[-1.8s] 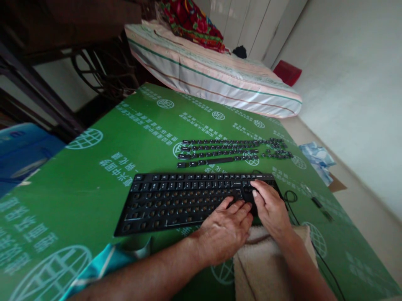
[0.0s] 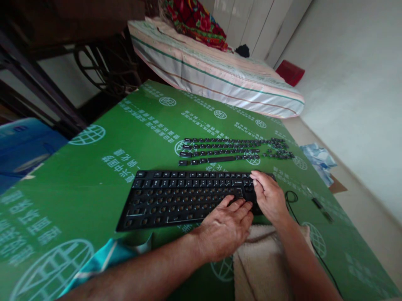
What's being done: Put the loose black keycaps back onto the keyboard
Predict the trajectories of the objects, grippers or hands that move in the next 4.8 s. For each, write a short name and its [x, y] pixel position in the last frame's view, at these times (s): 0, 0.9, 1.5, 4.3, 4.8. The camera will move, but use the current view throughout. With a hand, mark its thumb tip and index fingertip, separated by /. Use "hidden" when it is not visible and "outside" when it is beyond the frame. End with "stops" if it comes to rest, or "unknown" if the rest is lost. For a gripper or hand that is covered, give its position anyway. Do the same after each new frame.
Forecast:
black keyboard: [203, 198] [203, 198] [203, 198] [200, 190] [209, 185]
right hand: [257, 183]/[251, 174] [253, 183]/[244, 174] [243, 183]/[233, 177] [274, 197]/[269, 185] [273, 193]/[270, 184]

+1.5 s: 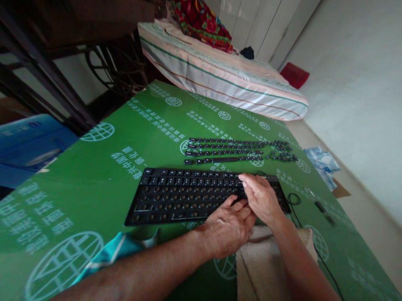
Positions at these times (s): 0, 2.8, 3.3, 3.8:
black keyboard: [209, 196] [204, 188] [212, 185] [205, 185]
left hand: [254, 231]/[256, 217] [248, 222]/[252, 211] unknown
right hand: [247, 183]/[237, 177] [277, 198]/[273, 186] stops

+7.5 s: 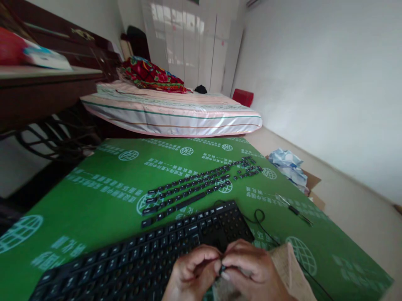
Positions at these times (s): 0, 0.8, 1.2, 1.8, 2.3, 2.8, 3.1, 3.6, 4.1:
small black keycap: [222, 268] [230, 283] [230, 284] [231, 283] [238, 224] [226, 217] stops
right hand: [224, 270]/[218, 275] [231, 285]/[226, 294] [231, 288]/[228, 294] [230, 286]/[228, 294] [239, 226]/[236, 225] [228, 219]/[225, 218] stops

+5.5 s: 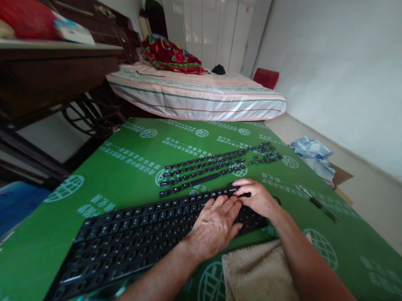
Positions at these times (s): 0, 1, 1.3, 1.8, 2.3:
left hand: [241, 225]/[242, 204] [239, 223]/[240, 209] [239, 229]/[243, 222] [239, 232]/[242, 226] [238, 231]/[242, 226]
right hand: [239, 198]/[233, 197] [248, 187]/[244, 185] [246, 191]/[238, 190] [244, 194]/[234, 191] [254, 184]/[247, 180]

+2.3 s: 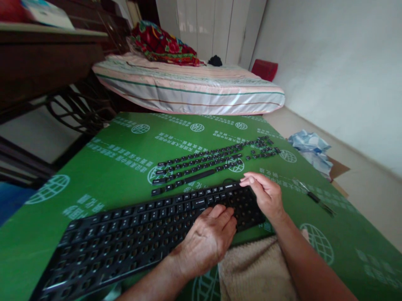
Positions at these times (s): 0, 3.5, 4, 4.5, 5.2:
small black keycap: hidden hidden hidden [242, 165] [240, 226]
right hand: [250, 181]/[242, 177] [254, 138]/[253, 138] [247, 134]/[246, 133] [243, 168]/[238, 166] [244, 230]/[239, 226]

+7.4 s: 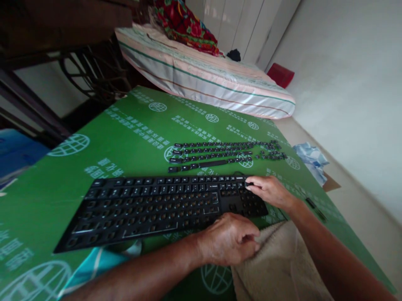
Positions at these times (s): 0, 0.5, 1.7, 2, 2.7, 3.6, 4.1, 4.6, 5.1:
left hand: [254, 248]/[246, 252] [255, 251]/[246, 253] [247, 210]/[249, 191] [247, 210]/[251, 191] [248, 209]/[250, 190] [247, 209]/[249, 192] [246, 214]/[245, 212] stops
right hand: [249, 187]/[244, 185] [248, 187]/[242, 186] [247, 185]/[243, 190] [246, 184]/[243, 189] [246, 185]/[240, 185] [247, 186]/[242, 181] [256, 187]/[251, 178] [251, 190]/[247, 177] [249, 192]/[242, 179]

